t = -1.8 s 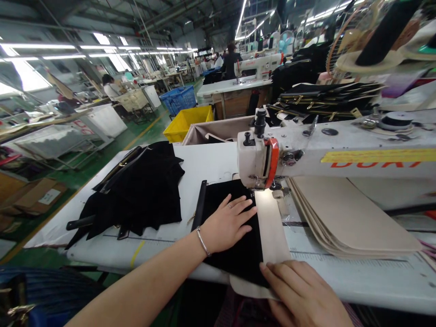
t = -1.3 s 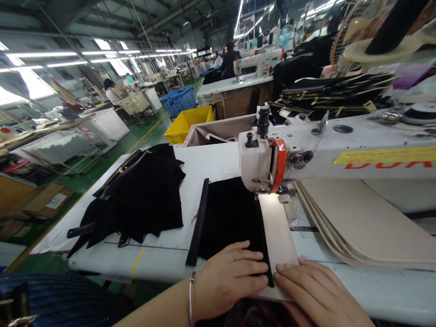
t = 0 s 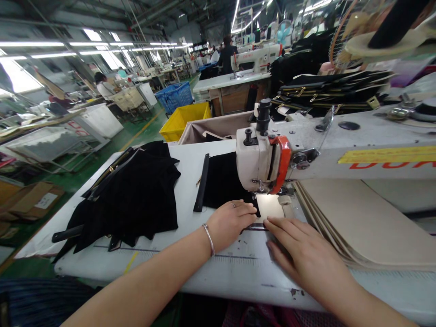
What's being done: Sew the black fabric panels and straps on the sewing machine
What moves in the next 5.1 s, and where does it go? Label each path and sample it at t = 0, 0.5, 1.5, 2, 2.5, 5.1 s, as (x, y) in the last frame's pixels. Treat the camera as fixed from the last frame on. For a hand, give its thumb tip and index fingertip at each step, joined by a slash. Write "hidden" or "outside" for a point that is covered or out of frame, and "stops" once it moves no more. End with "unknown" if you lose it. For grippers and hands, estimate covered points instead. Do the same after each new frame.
black fabric panel with zipper strap: (223, 182) (222, 169) (222, 169) (219, 149) (218, 132) hidden
beige rounded panel: (368, 221) (368, 221) (368, 221) (368, 221) (356, 213) (271, 282)
left hand: (248, 222)/(259, 221) (246, 204)/(254, 205) (243, 203)/(254, 204) unknown
right hand: (275, 244)/(266, 224) (267, 225)/(262, 209) (267, 225)/(260, 207) (328, 261)/(318, 233) (346, 254)/(348, 216) unknown

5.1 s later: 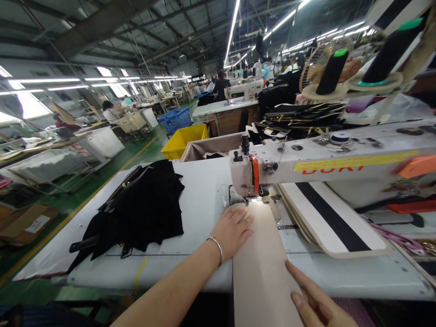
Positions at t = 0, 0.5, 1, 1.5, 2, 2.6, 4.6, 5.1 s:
beige rounded panel: (262, 268) (261, 263) (258, 252) (255, 252) (275, 267) (280, 274) (273, 255) (273, 257)
black fabric panel with zipper strap: (143, 207) (143, 207) (143, 207) (145, 211) (233, 272) (233, 269) (228, 255) (233, 264)
left hand: (252, 231)/(255, 218) (251, 226)/(254, 213) (236, 221)/(241, 209) (147, 192)/(154, 187) (230, 211)/(225, 203) (241, 212)/(244, 210) outside/(266, 307) (255, 258)/(261, 234)

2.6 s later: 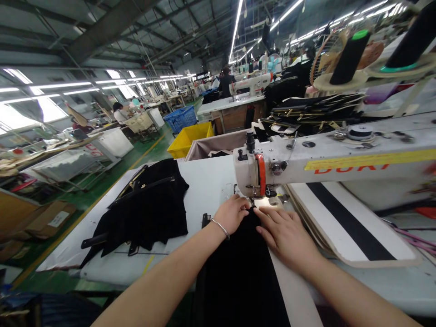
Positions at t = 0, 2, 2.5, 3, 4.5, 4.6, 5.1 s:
beige rounded panel: (290, 282) (280, 261) (281, 263) (275, 243) (268, 215) (268, 215) (267, 210)
black fabric panel with zipper strap: (238, 272) (234, 257) (239, 267) (235, 238) (228, 201) (228, 199) (226, 190)
left hand: (247, 212)/(250, 211) outside/(274, 315) (261, 262)/(268, 236) (257, 248)/(264, 228) (254, 247)/(261, 243) (253, 244)/(260, 241) (253, 227)/(259, 224)

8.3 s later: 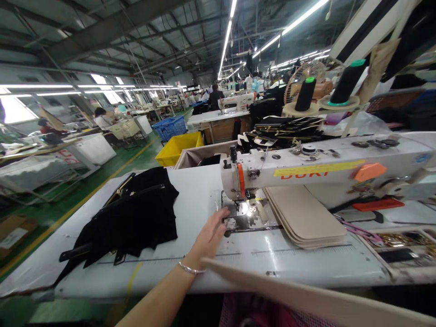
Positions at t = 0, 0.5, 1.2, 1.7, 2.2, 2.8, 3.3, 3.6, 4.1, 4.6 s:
beige panel with black-and-white striped face: hidden (271, 279) (251, 263) (251, 262) (246, 248) (249, 258) (251, 260) (251, 261) (265, 267) (266, 266)
black fabric panel with zipper strap: (135, 218) (135, 218) (135, 218) (135, 218) (135, 218) (184, 253) (186, 267) (172, 251) (222, 265) (224, 264)
left hand: (224, 223)/(227, 209) (235, 239)/(235, 225) (240, 231)/(244, 218) (239, 228)/(244, 216) (167, 224)/(168, 205) (197, 212)/(199, 207) (189, 209)/(192, 209) (189, 201)/(195, 205) (233, 211)/(234, 210) (234, 212)/(237, 211)

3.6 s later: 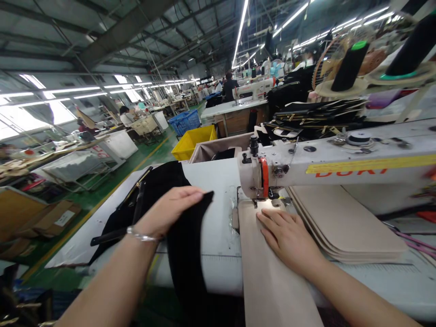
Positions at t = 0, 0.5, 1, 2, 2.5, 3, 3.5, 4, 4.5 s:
beige panel with black-and-white striped face: (271, 268) (288, 277) (289, 275) (283, 262) (287, 267) (280, 251) (275, 229) (274, 224) (271, 215)
black fabric panel with zipper strap: (185, 250) (238, 266) (240, 265) (233, 255) (237, 264) (237, 248) (233, 220) (232, 212) (230, 200)
left hand: (203, 198)/(209, 202) (250, 210)/(251, 209) (251, 211)/(254, 210) outside/(277, 325) (263, 289)/(273, 263) (260, 249)/(268, 233) (263, 262)/(269, 254) (261, 266)/(269, 262) (258, 242)/(265, 237)
right hand: (267, 230)/(258, 216) (263, 232)/(258, 213) (262, 233)/(259, 214) outside/(284, 323) unknown

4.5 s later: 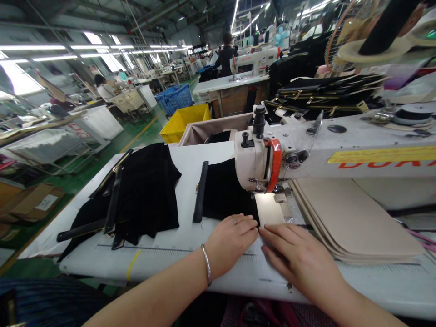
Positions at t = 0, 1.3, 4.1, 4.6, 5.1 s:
beige panel with black-and-white striped face: (269, 209) (261, 197) hidden hidden hidden
black fabric panel with zipper strap: (223, 191) (216, 171) (215, 137) stops
beige rounded panel: (352, 218) (352, 218) (281, 275) (267, 264) (265, 254)
left hand: (254, 239)/(261, 233) (243, 205)/(256, 202) (263, 255)/(269, 235) (259, 232)/(260, 211) (246, 223)/(252, 208)
right hand: (270, 248)/(260, 232) (262, 218)/(256, 202) unknown

